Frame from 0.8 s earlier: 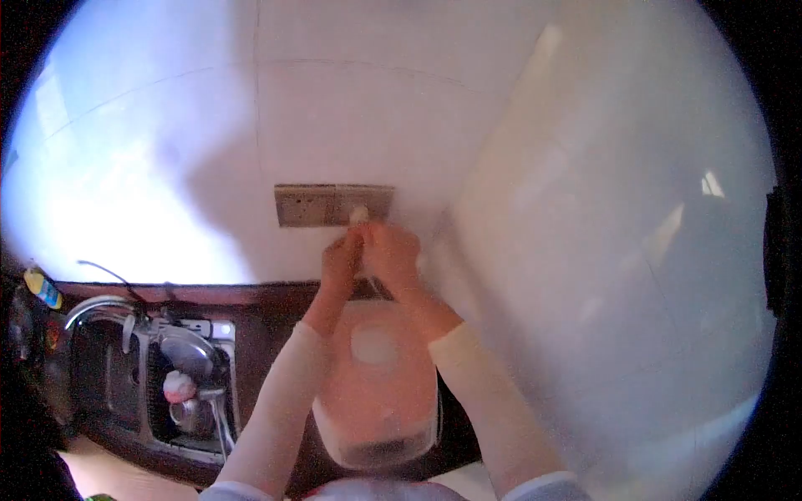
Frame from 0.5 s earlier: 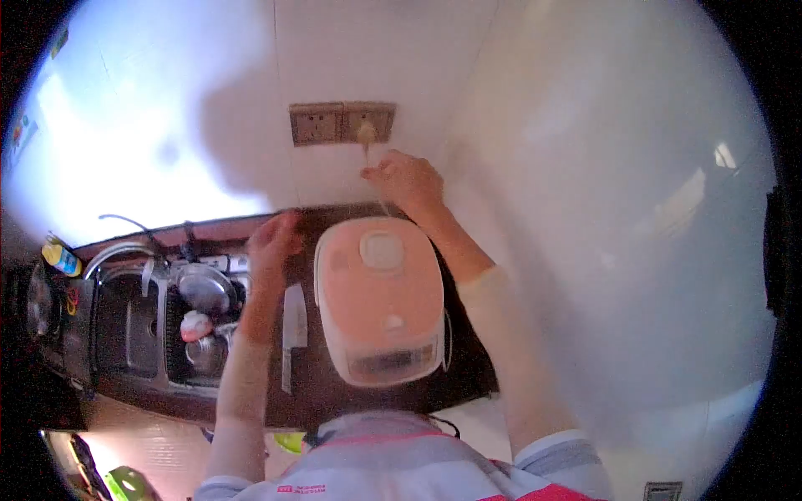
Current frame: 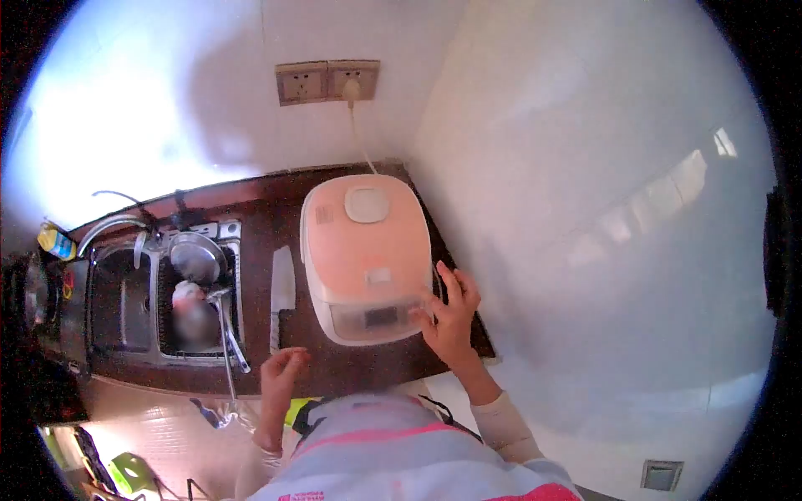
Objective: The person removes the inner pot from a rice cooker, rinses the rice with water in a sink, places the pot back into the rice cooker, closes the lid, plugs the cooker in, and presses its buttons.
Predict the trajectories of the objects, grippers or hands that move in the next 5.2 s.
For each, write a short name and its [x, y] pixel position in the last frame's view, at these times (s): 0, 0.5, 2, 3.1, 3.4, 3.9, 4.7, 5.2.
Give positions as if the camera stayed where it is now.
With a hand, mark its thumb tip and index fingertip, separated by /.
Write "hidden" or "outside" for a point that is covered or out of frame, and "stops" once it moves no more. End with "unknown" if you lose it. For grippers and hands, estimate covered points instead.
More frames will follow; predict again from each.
left hand: [296, 354]/[300, 351] [320, 341]/[318, 332] [330, 359]/[331, 355] [332, 356]/[333, 352] [337, 357]/[338, 352] [289, 401]/[291, 394] outside/[336, 495] outside
right hand: [423, 306]/[426, 290] [429, 334]/[436, 320] [407, 343]/[417, 318] [404, 333]/[418, 309] [407, 329]/[418, 309] [416, 384]/[417, 365] [429, 451]/[421, 445] outside

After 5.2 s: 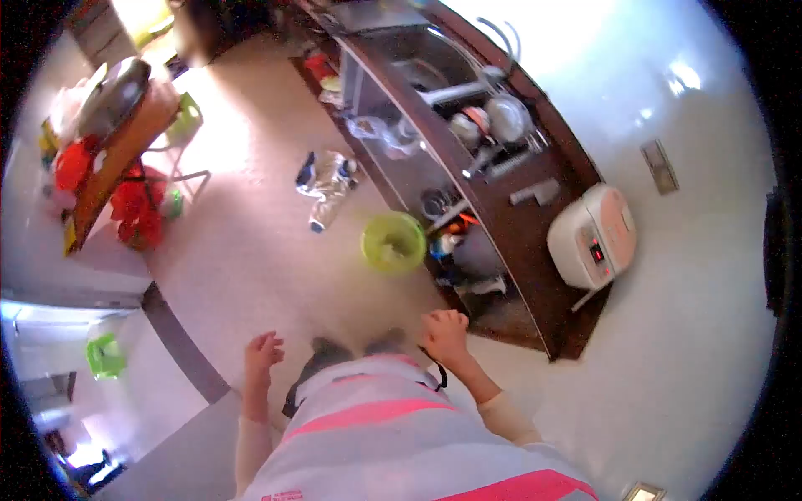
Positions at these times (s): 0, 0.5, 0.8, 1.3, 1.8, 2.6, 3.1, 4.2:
left hand: [269, 335]/[274, 333] [155, 368]/[160, 365] [145, 372]/[149, 369] [148, 394]/[152, 392] [101, 401]/[104, 400] [69, 397]/[71, 397] [76, 418]/[78, 417] [92, 429]/[93, 429]
right hand: [427, 335]/[428, 322] [223, 261]/[219, 249] [138, 224]/[133, 217] [67, 332]/[65, 334] [54, 352]/[54, 352] [41, 347]/[41, 344] [48, 367]/[49, 363] unknown

